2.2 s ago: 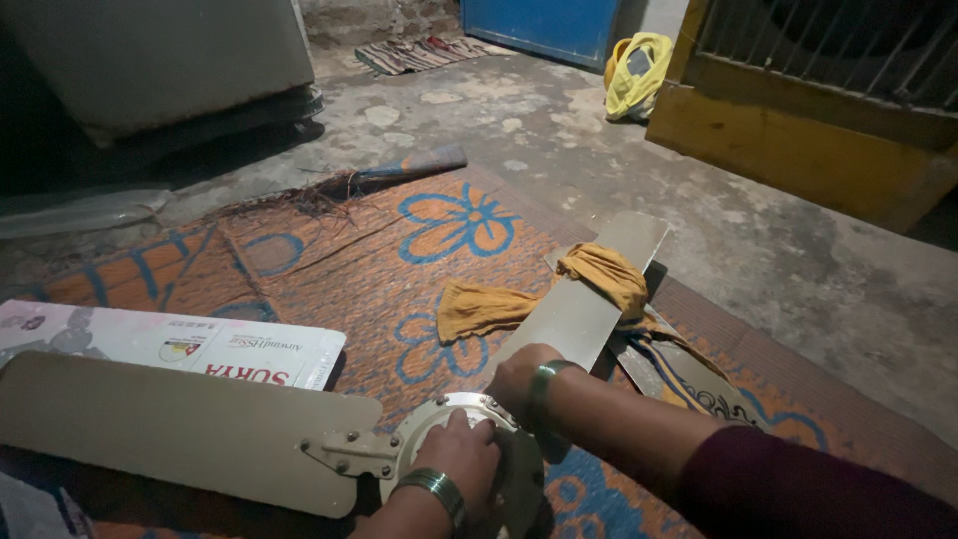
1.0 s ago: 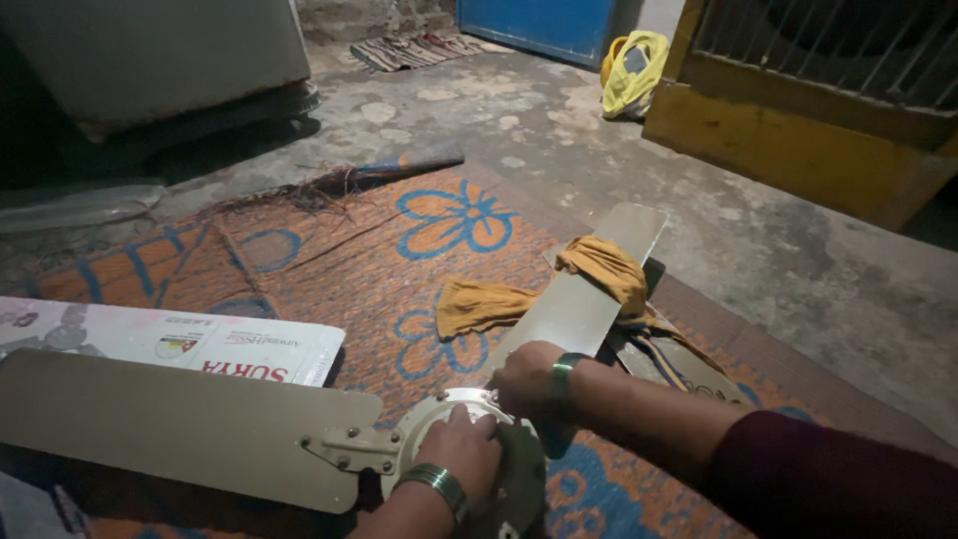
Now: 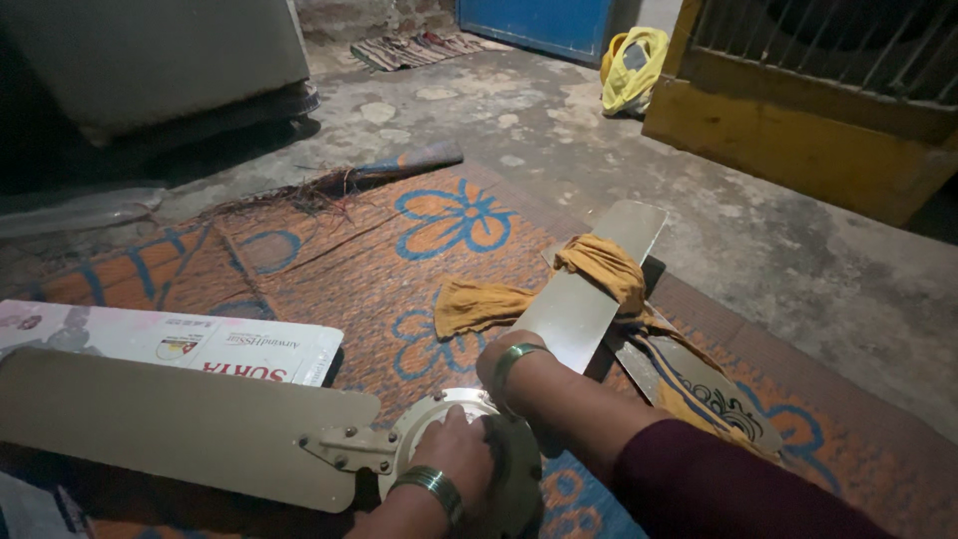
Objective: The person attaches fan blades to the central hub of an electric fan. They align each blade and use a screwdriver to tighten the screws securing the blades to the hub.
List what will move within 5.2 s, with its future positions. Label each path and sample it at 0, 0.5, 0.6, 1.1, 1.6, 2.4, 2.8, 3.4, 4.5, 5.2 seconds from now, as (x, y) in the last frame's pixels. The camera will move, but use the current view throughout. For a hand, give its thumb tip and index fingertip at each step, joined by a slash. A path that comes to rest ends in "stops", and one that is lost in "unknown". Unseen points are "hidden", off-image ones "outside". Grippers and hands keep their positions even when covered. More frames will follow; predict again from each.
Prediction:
beige ceiling fan with two attached blades: (460, 443) (460, 446) (461, 445) (467, 448) (467, 448) (464, 439) (466, 439) (463, 426) (475, 427) (464, 435)
screwdriver: hidden hidden (494, 390) (544, 442) (543, 457) (547, 456) (548, 452) (542, 422) (533, 423) (564, 429)
left hand: (484, 447)/(479, 433) (486, 443)/(483, 435) (487, 439)/(484, 436) (485, 445)/(482, 436) (477, 470)/(480, 455) (481, 455)/(479, 452) (484, 471)/(479, 456) (479, 456)/(476, 443) (458, 464)/(464, 437) (460, 456)/(464, 435)
right hand: (515, 411)/(509, 386) (519, 420)/(511, 400) (530, 424)/(524, 411) (530, 451)/(551, 439) (527, 464)/(547, 482) (530, 461)/(542, 465) (531, 462)/(536, 462) (526, 437)/(527, 433) (516, 441)/(533, 443) (539, 441)/(551, 442)

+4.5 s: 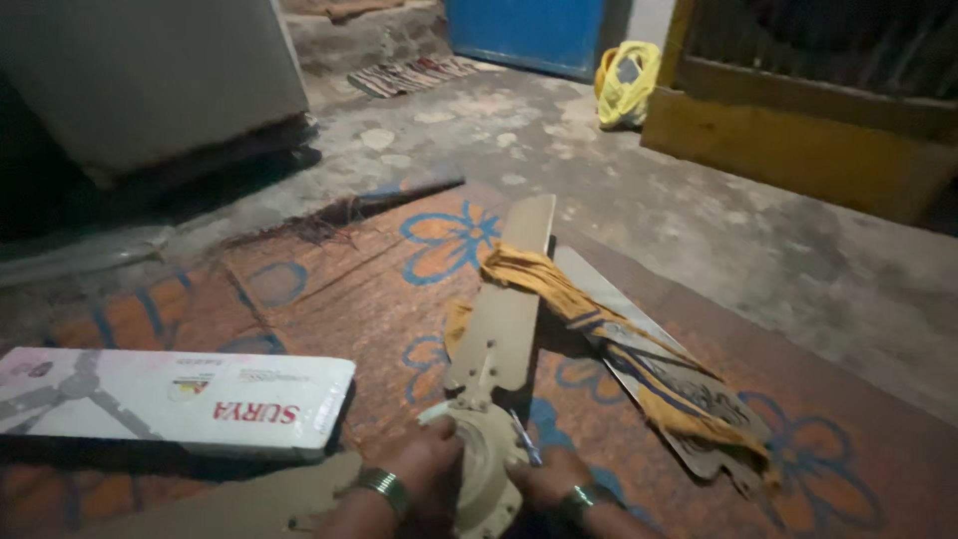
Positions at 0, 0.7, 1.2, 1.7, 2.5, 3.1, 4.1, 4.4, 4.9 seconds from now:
screwdriver: (528, 446) (559, 452) (548, 474) (554, 444) (547, 434) (544, 435) (533, 425) hidden hidden
left hand: (450, 491)/(456, 464) (452, 483)/(457, 462) (466, 462)/(463, 449) (478, 521)/(464, 445) (477, 493)/(481, 449) (479, 490)/(484, 445) (478, 465)/(485, 446) stops
right hand: (512, 465)/(530, 467) (533, 465)/(547, 465) (522, 490)/(528, 488) (561, 450)/(564, 443) (556, 442)/(547, 434) (548, 443)/(544, 434) (528, 433)/(547, 438) (525, 427)/(540, 428) (529, 420)/(539, 414)

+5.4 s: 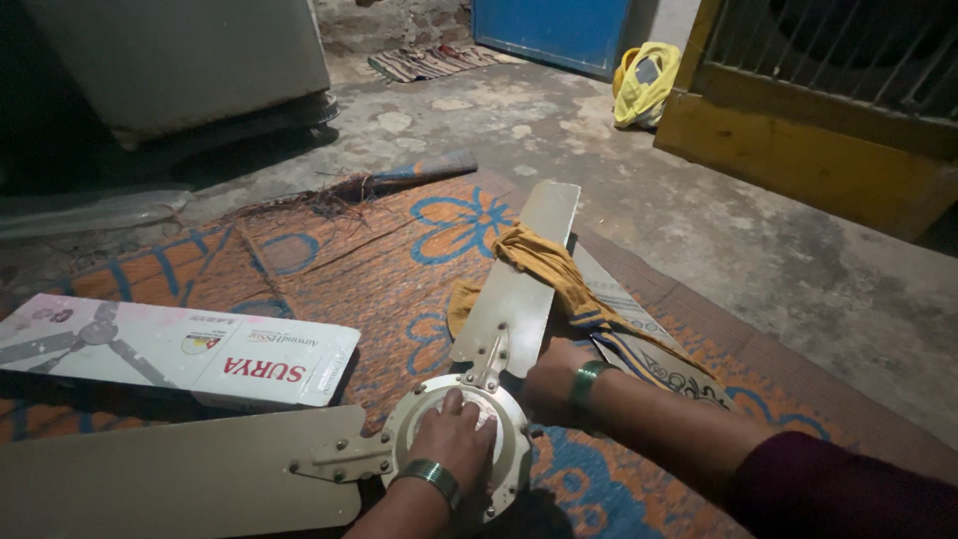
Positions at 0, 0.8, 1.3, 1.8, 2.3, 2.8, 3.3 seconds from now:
screwdriver: hidden hidden (540, 412) (537, 411) (533, 410) (514, 381) (516, 382)
right hand: (537, 405)/(552, 401) (553, 428)/(556, 423) (549, 425)/(560, 431) (542, 433)/(554, 429) (558, 414)/(562, 415) (542, 402)/(544, 393) (557, 412)/(543, 410)

